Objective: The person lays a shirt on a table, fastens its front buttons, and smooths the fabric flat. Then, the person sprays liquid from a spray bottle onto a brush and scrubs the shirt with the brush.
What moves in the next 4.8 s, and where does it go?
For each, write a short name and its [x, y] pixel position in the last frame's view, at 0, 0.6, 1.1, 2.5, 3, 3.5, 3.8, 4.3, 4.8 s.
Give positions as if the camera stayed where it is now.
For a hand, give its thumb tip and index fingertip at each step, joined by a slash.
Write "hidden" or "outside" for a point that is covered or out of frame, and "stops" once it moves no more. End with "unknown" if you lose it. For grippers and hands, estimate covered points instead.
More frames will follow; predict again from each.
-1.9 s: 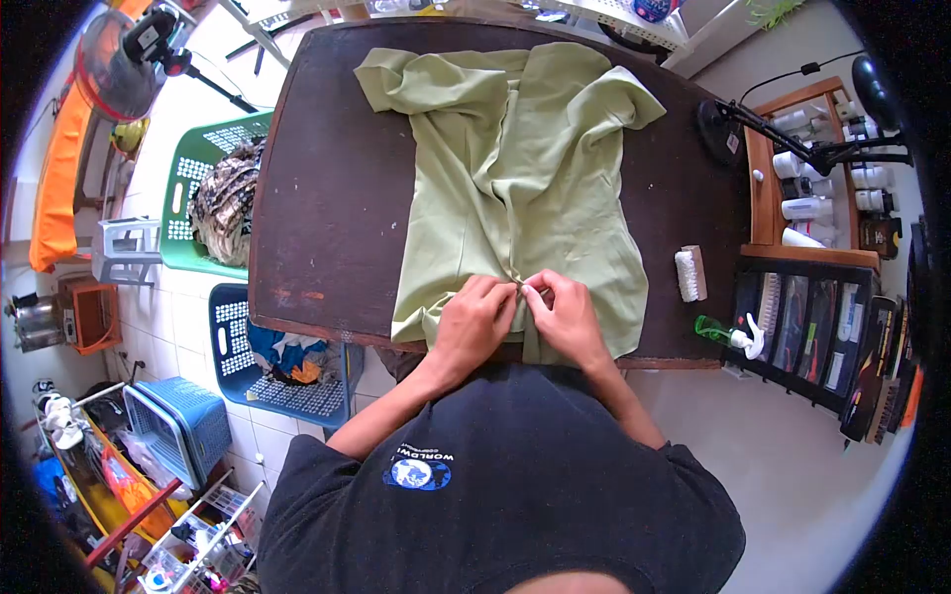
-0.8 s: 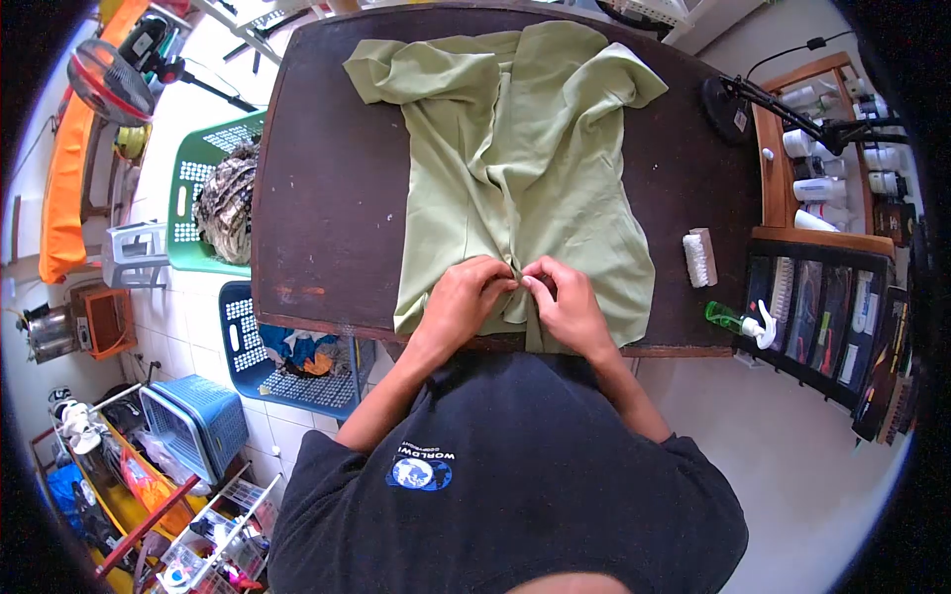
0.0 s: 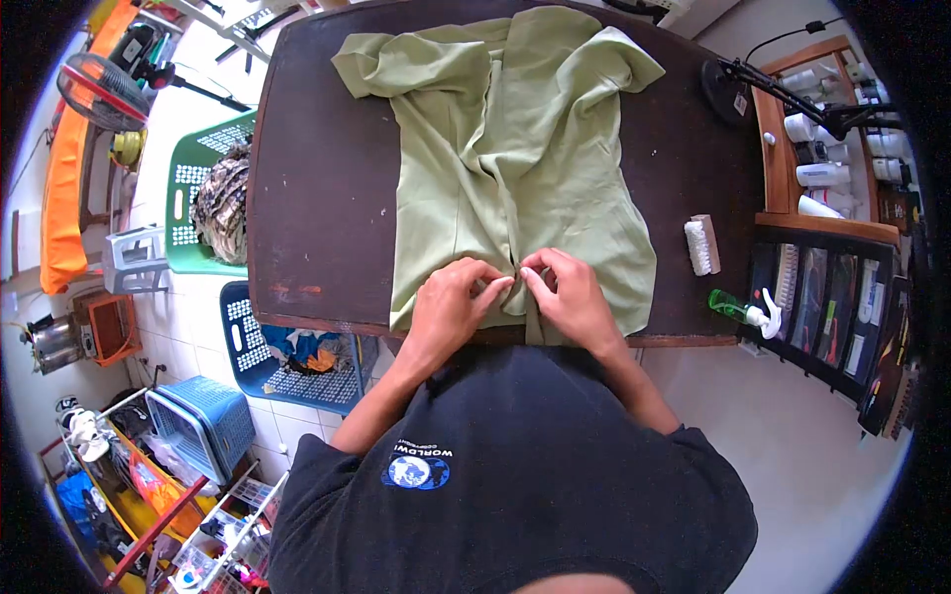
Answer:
light green shirt: [508, 166] [509, 176] [510, 176] [512, 166] [511, 163] [508, 170] [503, 177] [501, 187] [505, 187]
left hand: [506, 289]/[491, 289] [494, 303]/[484, 298] [493, 301]/[488, 297] [512, 301]/[508, 300] [504, 301]/[496, 295] [433, 357]/[425, 343] [411, 387]/[405, 378] [439, 371]/[436, 370] [433, 385]/[439, 382]
right hand: [530, 275]/[528, 268] [526, 300]/[531, 290] [531, 303]/[534, 293] [530, 298]/[529, 297] [550, 280]/[549, 279] [567, 267]/[577, 223] [563, 275]/[576, 231] [506, 367]/[510, 362] [471, 379]/[486, 389]

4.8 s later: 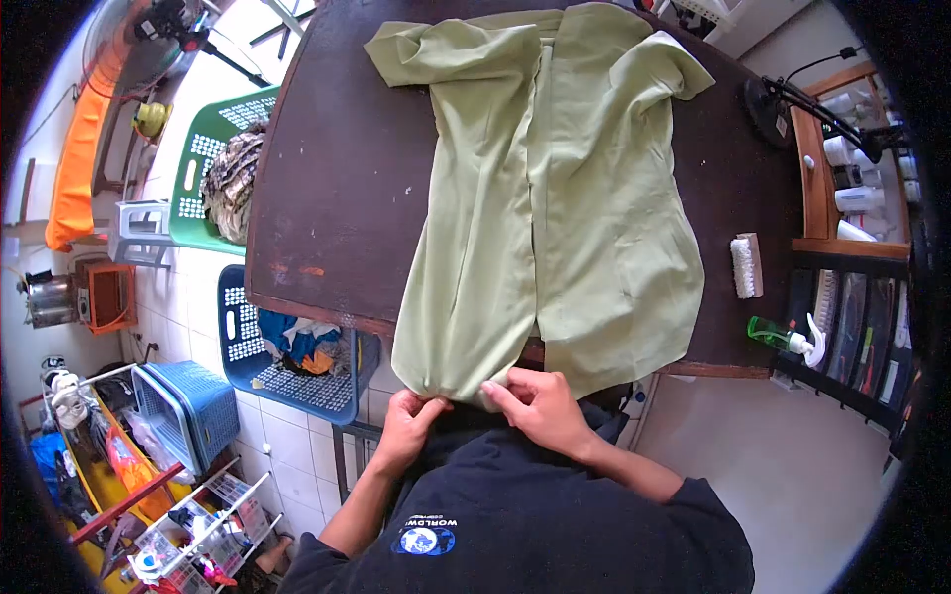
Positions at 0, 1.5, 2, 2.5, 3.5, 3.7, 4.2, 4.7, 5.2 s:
light green shirt: [547, 181] [291, 175] [590, 185] [584, 168] [523, 132] [525, 132] [524, 139] [518, 143] [521, 147]
right hand: [489, 396]/[505, 409] [389, 321]/[393, 264] [670, 358]/[694, 330] [673, 228]/[702, 191] [630, 167]/[660, 122] [599, 206]/[628, 144] [497, 263]/[499, 188] [535, 269]/[541, 243] [598, 183]/[612, 143]

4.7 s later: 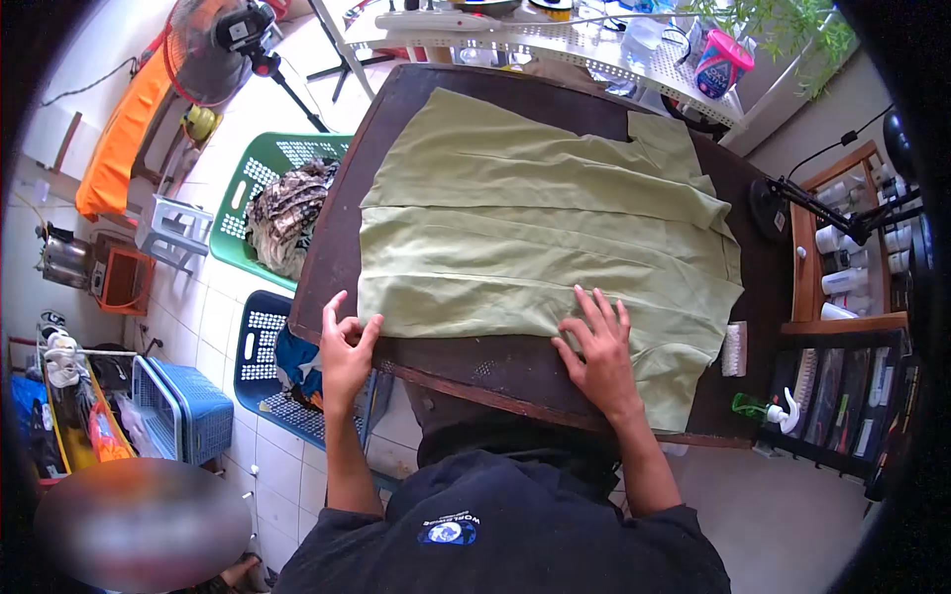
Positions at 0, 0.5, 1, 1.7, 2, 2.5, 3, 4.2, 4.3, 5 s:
light green shirt: [554, 238] [557, 243] [573, 249] [560, 240] [562, 242] [585, 241] [616, 251] [577, 244] [565, 235] [572, 231]
left hand: [368, 314]/[350, 296] [395, 246]/[376, 210] [458, 227]/[434, 181] [457, 150]/[442, 127] [461, 103]/[471, 92] [477, 118]/[470, 102] [514, 234]/[499, 190] [456, 242]/[433, 203] [448, 233]/[422, 192] [452, 343]/[451, 345]
right hand: [555, 344]/[563, 323] [614, 279]/[629, 245] [657, 235]/[680, 215] [642, 157]/[658, 135] [639, 166]/[657, 145] [686, 165]/[700, 144] [741, 320]/[749, 306] [670, 325]/[698, 299] [668, 303]/[696, 277] [686, 392]/[716, 373]

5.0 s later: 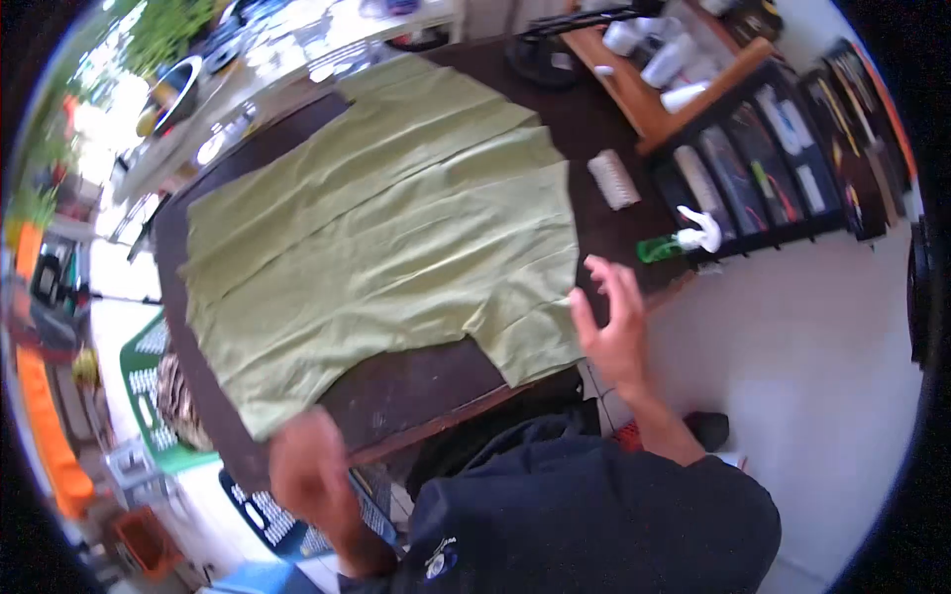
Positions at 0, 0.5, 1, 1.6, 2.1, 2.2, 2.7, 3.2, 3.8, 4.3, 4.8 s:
wooden brush with white bristles: [614, 180] [614, 180] [614, 180] [614, 180] [637, 186] [625, 187] [463, 236] [456, 238] [465, 233] [435, 254] [335, 299]
green spray bottle with white trigger: [676, 242] [676, 242] [676, 242] [680, 243] [675, 243] [670, 244] [537, 262] [511, 292] [656, 229] stops
left hand: [308, 440]/[311, 441] outside outside [517, 296]/[516, 279] [616, 183]/[632, 156] [612, 196]/[609, 166] [457, 213]/[470, 220] [429, 208]/[470, 227] [485, 240]/[468, 209] [466, 278]/[456, 236] [221, 282]/[210, 260]
right hand: [569, 298]/[587, 257] [587, 367]/[588, 337] [551, 322]/[556, 290] [655, 248]/[700, 234] [643, 251]/[670, 223] [641, 254]/[667, 224] [543, 304]/[525, 255] [538, 317]/[509, 272] [632, 226]/[649, 198] [624, 316]/[647, 262] [347, 311]/[313, 253]

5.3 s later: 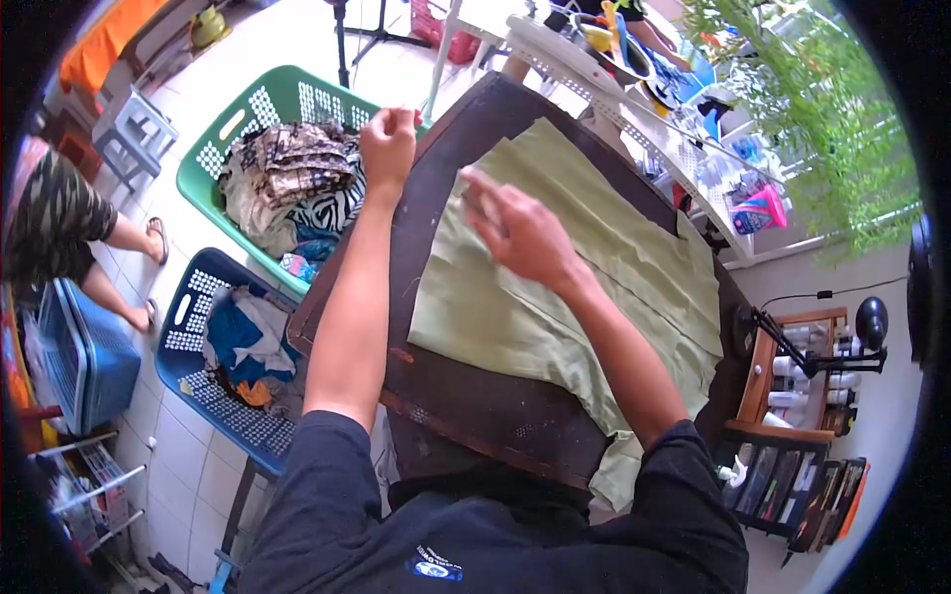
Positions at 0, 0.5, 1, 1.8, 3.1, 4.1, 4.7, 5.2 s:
wooden brush with white bristles: [481, 205] [526, 248] [553, 343] [648, 359] [708, 416] [662, 455] [647, 471] [649, 485]
left hand: [407, 108]/[418, 114] [463, 141]/[465, 140] [530, 241]/[542, 215] [566, 321]/[567, 247] unknown
right hand: [488, 194]/[491, 155] [520, 257]/[527, 215] [556, 345]/[568, 305] [636, 358]/[659, 330] [702, 415]/[722, 402] [660, 458]/[681, 438] [652, 470]/[672, 451] [629, 496]/[644, 476]

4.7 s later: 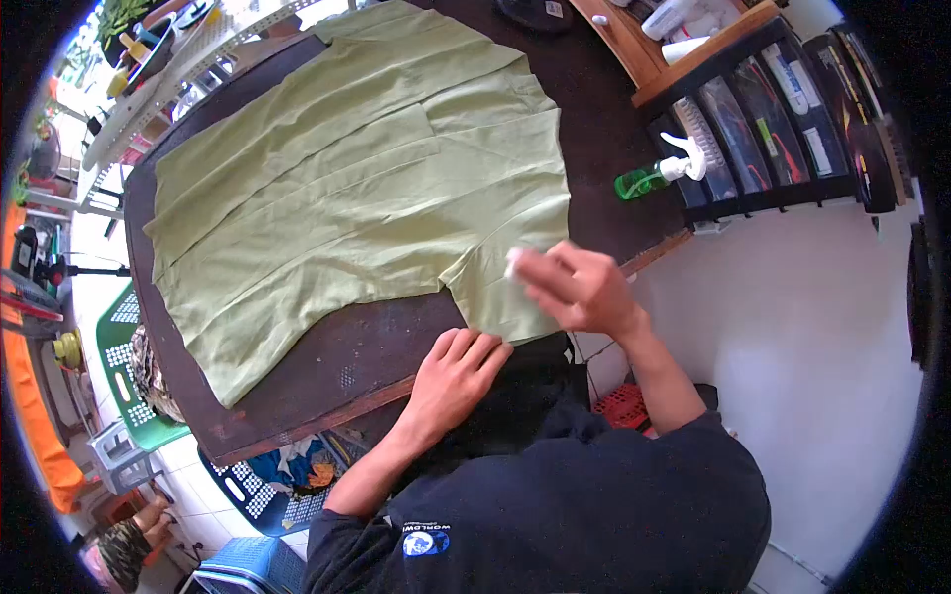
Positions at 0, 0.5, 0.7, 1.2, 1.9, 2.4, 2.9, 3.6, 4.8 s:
wooden brush with white bristles: [535, 276] [570, 280] [545, 312] [524, 289] [490, 254] [440, 229] [324, 267] [217, 372] [162, 210]
left hand: [494, 368]/[506, 342] [525, 359]/[529, 339] [533, 407]/[529, 391] [572, 504]/[542, 494] [322, 264]/[340, 289] [200, 246]/[203, 228] [201, 243]/[203, 236] [118, 301]/[135, 295] [150, 274]/[148, 266]
right hand: [551, 262]/[536, 228] [561, 309]/[543, 282] [548, 319]/[527, 294] [490, 294]/[461, 266] [486, 272]/[461, 236] [444, 242]/[416, 204] [330, 260]/[292, 238] [233, 374]/[198, 367] [159, 208]/[141, 195]

